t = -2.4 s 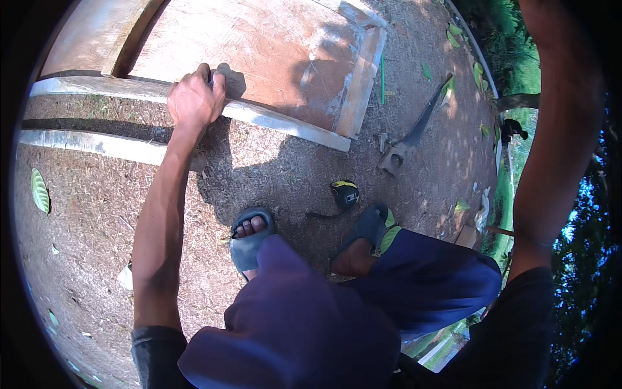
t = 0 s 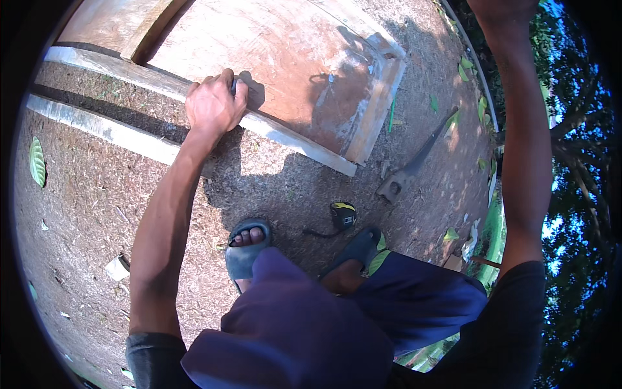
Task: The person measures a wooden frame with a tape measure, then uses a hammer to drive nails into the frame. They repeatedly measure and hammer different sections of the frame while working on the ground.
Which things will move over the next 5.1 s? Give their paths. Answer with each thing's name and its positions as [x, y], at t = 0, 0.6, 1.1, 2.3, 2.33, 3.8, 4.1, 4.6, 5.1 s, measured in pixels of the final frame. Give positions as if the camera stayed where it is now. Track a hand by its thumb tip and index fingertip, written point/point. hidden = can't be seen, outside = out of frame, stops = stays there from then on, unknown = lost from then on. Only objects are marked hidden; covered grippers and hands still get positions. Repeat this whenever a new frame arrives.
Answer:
wooden-handled hatchet hammer: hidden hidden [437, 32] [429, 58] [429, 59] [382, 228] [380, 211] [394, 224] [362, 189]
short wooden plank: [375, 111] [375, 111] [391, 117] [426, 124] stops
green pencil: [392, 115] [392, 115] [407, 167] [444, 171] stops
left hand: [245, 79]/[233, 85] [244, 80]/[230, 87] [243, 79]/[230, 85] [240, 79]/[226, 84] [239, 79]/[225, 83] [233, 78]/[217, 86] [232, 82]/[215, 88] stops
right hand: outside outside/[446, 7] [448, 52]/[453, 78] [420, 98]/[426, 105] [425, 103]/[428, 105] [366, 234]/[349, 235] [375, 233]/[360, 238] [380, 230]/[367, 235] [380, 215]/[367, 234]

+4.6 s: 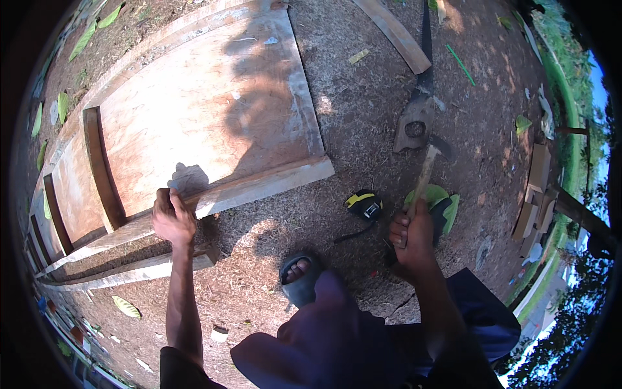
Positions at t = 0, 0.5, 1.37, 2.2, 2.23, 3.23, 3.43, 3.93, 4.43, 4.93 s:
wooden-handled hatchet hammer: [424, 181] [349, 177] [383, 13] [329, 42] [336, 37] [348, 104] [338, 82] [355, 139] [396, 110] [396, 127]
left hand: [172, 190]/[173, 196] [171, 190]/[174, 196] [177, 187]/[178, 194] [177, 190]/[178, 197] [176, 190]/[178, 197] [177, 187]/[178, 194] [177, 185]/[177, 192] [173, 183]/[174, 189] [174, 178]/[170, 183] [173, 177]/[167, 182]
right hand: [410, 197]/[396, 213] [387, 196]/[386, 222] [367, 17]/[354, 29] [339, 45]/[339, 56] [342, 44]/[341, 55] [384, 98]/[415, 114] [375, 86]/[402, 108] [381, 160]/[399, 167] [409, 135]/[419, 140] [413, 151]/[425, 150]

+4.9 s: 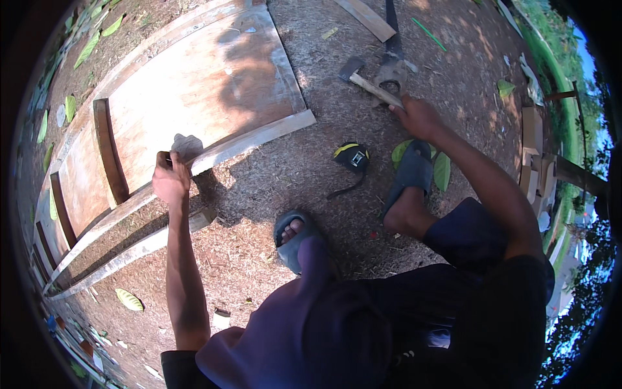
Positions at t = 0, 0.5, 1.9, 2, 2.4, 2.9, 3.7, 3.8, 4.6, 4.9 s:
wooden-handled hatchet hammer: [374, 89] [357, 89] [365, 100] stops
yellow and black tape measure: [351, 157] [351, 157] [272, 184] [271, 184] [315, 199] [311, 208] [308, 209] [307, 211] [293, 207] [295, 194]
left hand: [175, 151]/[169, 157] [174, 152]/[168, 158] [263, 171]/[262, 177] [251, 164]/[249, 172] [182, 88]/[195, 98] [149, 107]/[157, 108] [158, 104]/[165, 108] [157, 106]/[165, 109] [190, 118]/[189, 116] [226, 148]/[225, 146]
right hand: [393, 107]/[405, 108] [371, 136]/[374, 111] [273, 196]/[269, 161] [269, 200]/[268, 163] [310, 213]/[310, 193] [304, 228]/[299, 206] [304, 231]/[293, 213] [301, 232]/[291, 214] [291, 201]/[283, 194] [293, 189]/[284, 184]

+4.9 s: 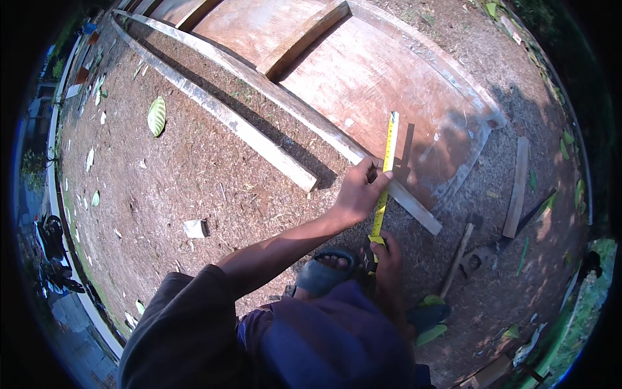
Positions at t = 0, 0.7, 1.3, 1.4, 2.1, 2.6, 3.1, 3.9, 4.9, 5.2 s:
yellow and black tape measure: [374, 251] [299, 277] [232, 261] [234, 260] [301, 252] [385, 261] [410, 290] [485, 267] [480, 265] [480, 264]
left hand: [389, 176]/[385, 170] [303, 231]/[309, 244] [259, 232]/[254, 245] [259, 230]/[253, 244] [313, 209]/[314, 220] [402, 231]/[392, 237] [403, 248]/[395, 247] [421, 216]/[418, 211] stops
right hand: [374, 245]/[373, 234] [302, 267]/[308, 248] [339, 256]/[345, 242] [340, 256]/[345, 244] [311, 268]/[333, 231] [371, 264]/[398, 241] [405, 281]/[404, 279] [479, 264]/[479, 262] [474, 262]/[475, 261] [475, 262]/[475, 258]

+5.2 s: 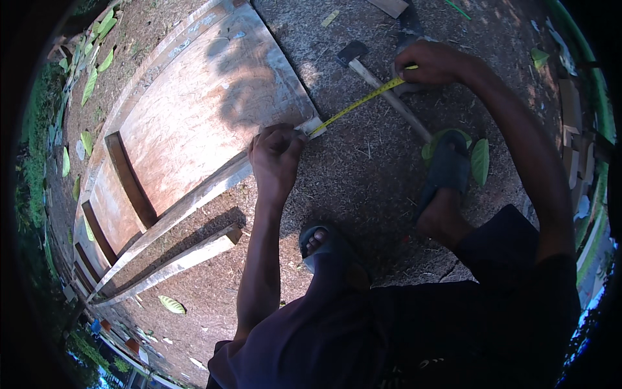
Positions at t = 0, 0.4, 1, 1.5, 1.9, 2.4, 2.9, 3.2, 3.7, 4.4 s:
yellow and black tape measure: [411, 72] [414, 76] [319, 236] [250, 243] [233, 231] [194, 198] [195, 201] [199, 203] [200, 196] [202, 190]
left hand: [302, 139]/[297, 139] [303, 136]/[296, 139] [305, 143]/[303, 137] [297, 148]/[297, 143] [292, 143]/[295, 139] [293, 137]/[297, 133] [292, 135]/[295, 133] [291, 134]/[290, 129] stops
right hand: [407, 76]/[405, 71] [408, 81]/[408, 78] [318, 215]/[315, 217] [252, 217]/[249, 222] [237, 205]/[238, 212] [219, 182]/[217, 184] [222, 188]/[222, 192] [228, 195]/[225, 198] [228, 190]/[222, 192] [225, 189]/[224, 188]

